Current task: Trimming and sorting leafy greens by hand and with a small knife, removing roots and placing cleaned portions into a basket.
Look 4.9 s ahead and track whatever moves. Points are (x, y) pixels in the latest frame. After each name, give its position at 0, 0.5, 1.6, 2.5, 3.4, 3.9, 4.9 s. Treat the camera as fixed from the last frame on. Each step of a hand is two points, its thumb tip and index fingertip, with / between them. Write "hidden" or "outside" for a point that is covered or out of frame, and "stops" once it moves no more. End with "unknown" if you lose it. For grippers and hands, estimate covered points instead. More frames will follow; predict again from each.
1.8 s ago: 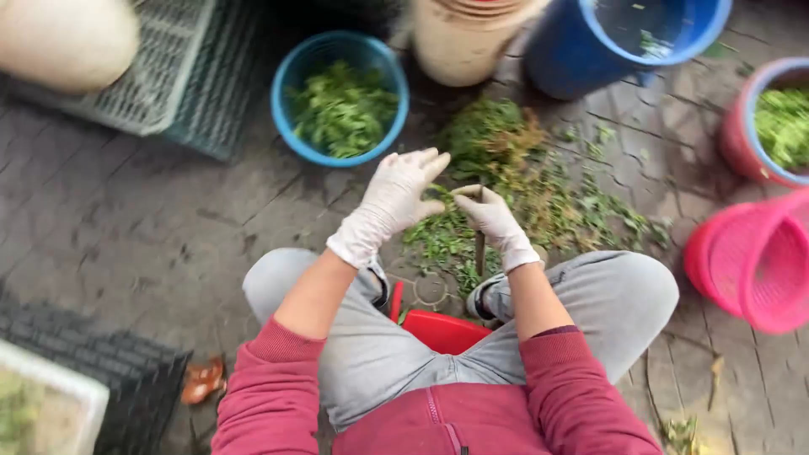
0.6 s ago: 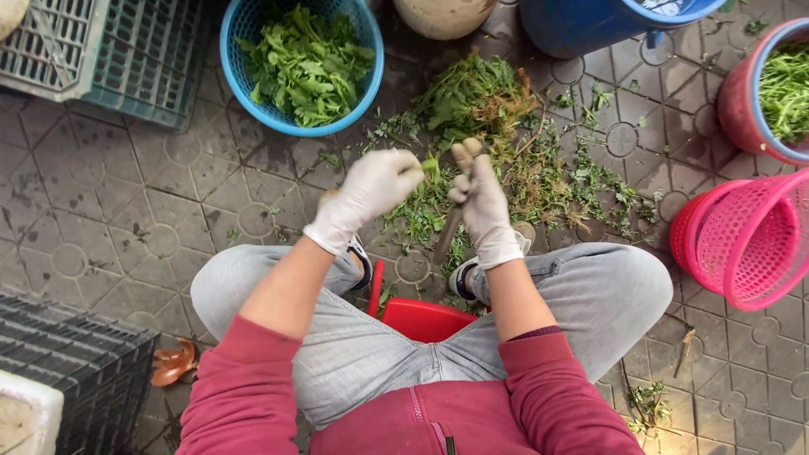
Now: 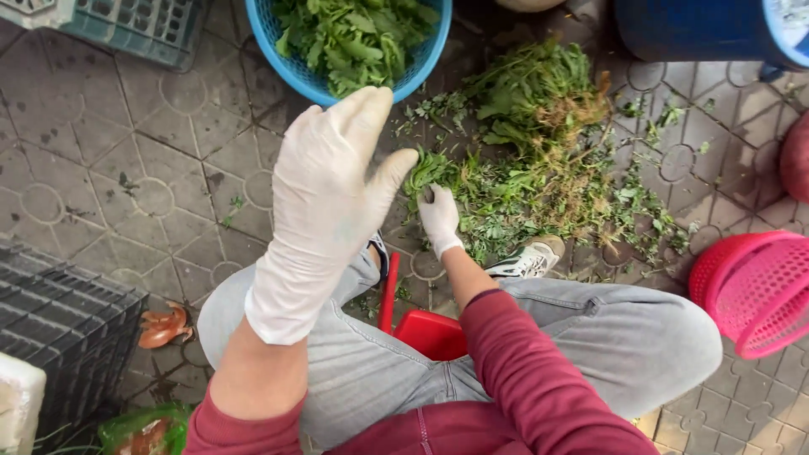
small knife: (489, 236) (478, 230) (492, 250) (462, 247) (518, 265) (502, 265) hidden
leafy green sprig: (430, 171) (450, 181) (479, 212) hidden hidden hidden hidden
left hand: (416, 152)/(380, 88) (432, 186)/(441, 160) (489, 222)/(486, 219) (405, 123)/(383, 63) (482, 214)/(489, 205) (491, 198)/(498, 191) (293, 20)/outside
right hand: (420, 195)/(426, 190) (454, 199)/(451, 193) (501, 206)/(500, 170) (469, 191)/(471, 201) (528, 204)/(508, 208) (527, 211)/(515, 184) (481, 193)/(477, 191)

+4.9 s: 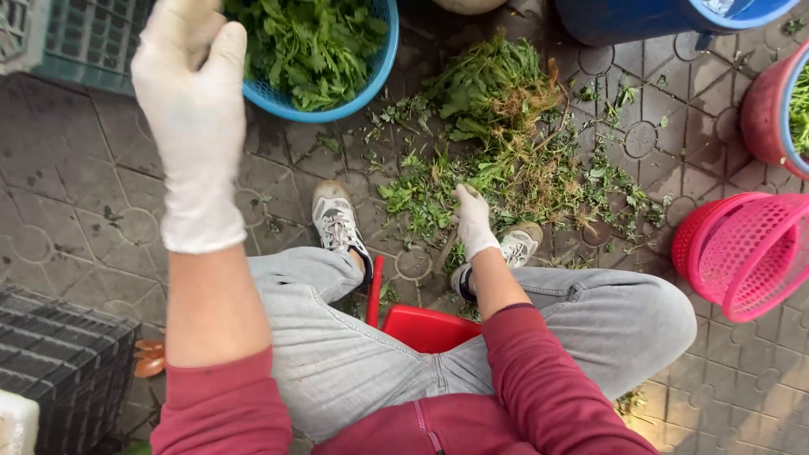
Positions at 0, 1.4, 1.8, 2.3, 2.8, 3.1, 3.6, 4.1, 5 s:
small knife: hidden (493, 250) (466, 227) (463, 218) (459, 209) (457, 228) (477, 237) (467, 220) (463, 221)
small green sprig: hidden hidden hidden hidden (409, 187) (414, 187) (437, 172) (422, 146) hidden
left hand: (238, 32)/outside (449, 178)/(442, 175) (463, 185)/(455, 187) (445, 191)/(444, 195) (386, 142)/(354, 103) (399, 166)/(402, 138) (432, 177)/(429, 175) (414, 152)/(410, 151) (409, 216)/(425, 150)
right hand: (457, 188)/(454, 187) (493, 179)/(493, 166) (463, 178)/(466, 150) (499, 151)/(485, 142) (423, 194)/(423, 196) (422, 197)/(423, 188) (513, 176)/(472, 163) (510, 148)/(483, 153) (431, 194)/(431, 185)

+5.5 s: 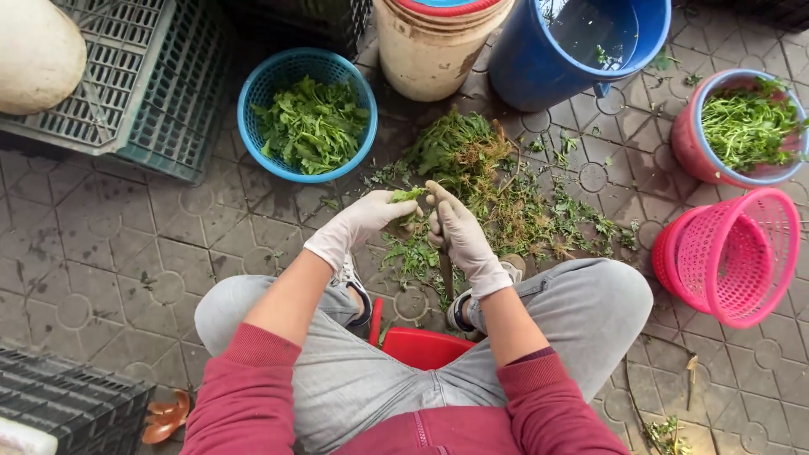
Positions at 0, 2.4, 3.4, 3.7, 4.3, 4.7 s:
small knife: (444, 253) (453, 275) (399, 267) (494, 291) (479, 247) (465, 235)
heap of leaf trimmings: (417, 253) (417, 253) (446, 255) (460, 238) (438, 223) (438, 223)
right hand: (439, 200)/(431, 182) (454, 236)/(450, 242) (399, 272)/(400, 271) (507, 280)/(513, 283) (485, 202)/(496, 213) (438, 243)/(444, 240)

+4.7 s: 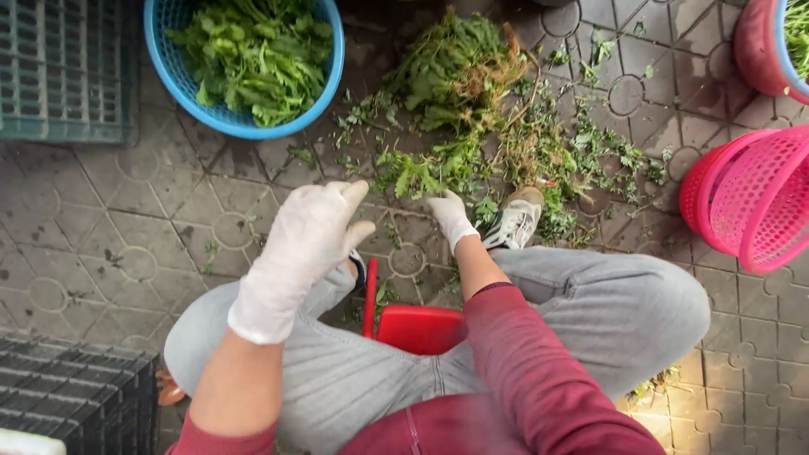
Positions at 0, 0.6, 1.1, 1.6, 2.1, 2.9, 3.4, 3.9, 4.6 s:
small knife: (460, 181) (436, 164) (448, 187) (454, 225) (436, 231) (432, 216) (429, 209) (448, 230) (483, 199)
leafy green sprig: hidden hidden (405, 175) (408, 177) (408, 193) hidden hidden hidden hidden
small green sprig: hidden hidden hidden hidden hidden hidden (400, 184) (400, 157) (365, 125)
left hand: (368, 230)/(362, 191) (367, 231)/(357, 183) (385, 206)/(395, 151) (413, 183)/(410, 182) (411, 197)/(405, 196) (309, 128)/(241, 71) (384, 176)/(372, 146) (398, 166)/(393, 162) (354, 131)/(343, 140)
right hand: (429, 192)/(436, 187) (408, 154)/(413, 154) (417, 181)/(415, 171) (460, 177)/(429, 168) (413, 195)/(413, 161) (433, 196)/(436, 193) (401, 193)/(406, 188) (454, 180)/(427, 179) (510, 138)/(493, 142)

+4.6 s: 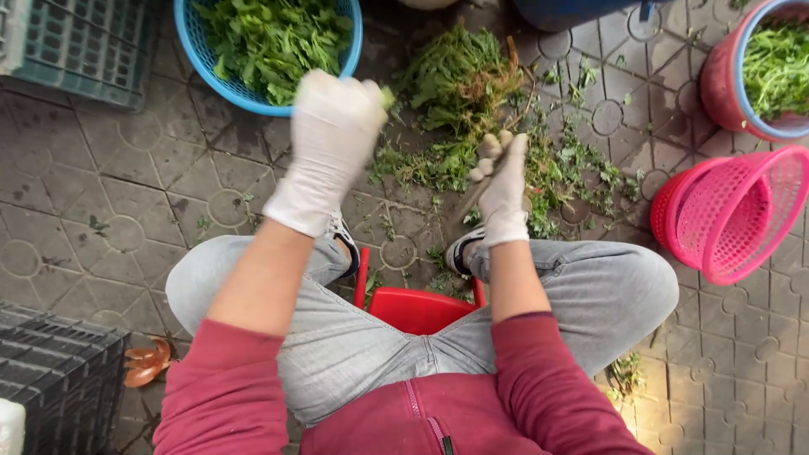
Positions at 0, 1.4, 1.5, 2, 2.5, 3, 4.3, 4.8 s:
small knife: (482, 186) (458, 187) (453, 193) (455, 197) (433, 210) hidden hidden (440, 169)
pale-stemmed leafy sprig: hidden (421, 140) (421, 134) (409, 164) (374, 129) hidden hidden hidden
left hand: (373, 103)/(364, 108) (420, 152)/(416, 149) (420, 149)/(415, 147) (395, 160)/(394, 167) (361, 140)/(352, 136) (364, 143)/(342, 106) (385, 164)/(375, 115) (387, 175)/(387, 130)
right hand: (511, 130)/(495, 134) (484, 141)/(444, 139) (479, 147)/(445, 140) (479, 139)/(467, 136) (429, 177)/(427, 174) (441, 176)/(444, 172) (407, 180)/(403, 173) (414, 163)/(417, 153)

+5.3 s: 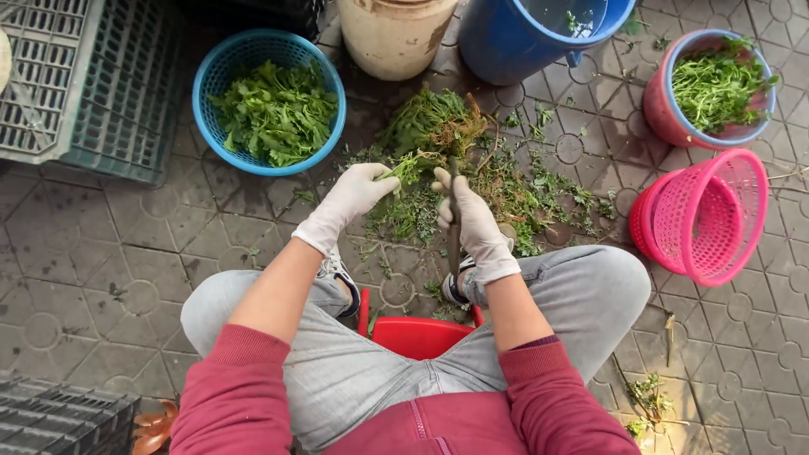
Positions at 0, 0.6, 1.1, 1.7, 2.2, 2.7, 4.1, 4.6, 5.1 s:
small knife: (454, 221) (440, 227) (432, 220) (450, 210) (450, 217) (458, 206) (434, 213) (445, 220) (428, 224)
long-stemmed leafy sprig: (402, 171) (412, 194) (401, 198) hidden hidden hidden hidden hidden hidden
left hand: (400, 187)/(399, 185) (403, 202)/(403, 204) (394, 206)/(393, 205) (308, 139)/(271, 92) (347, 171)/(336, 141) (391, 205)/(399, 158) (364, 190)/(363, 165) (392, 193)/(393, 187) (395, 199)/(399, 197)
right hand: (462, 173)/(439, 168) (448, 174)/(439, 168) (408, 197)/(411, 192) (443, 175)/(452, 172) (432, 197)/(432, 195) (439, 183)/(438, 182) (405, 202)/(405, 193) (464, 170)/(429, 171) (445, 169)/(434, 163)

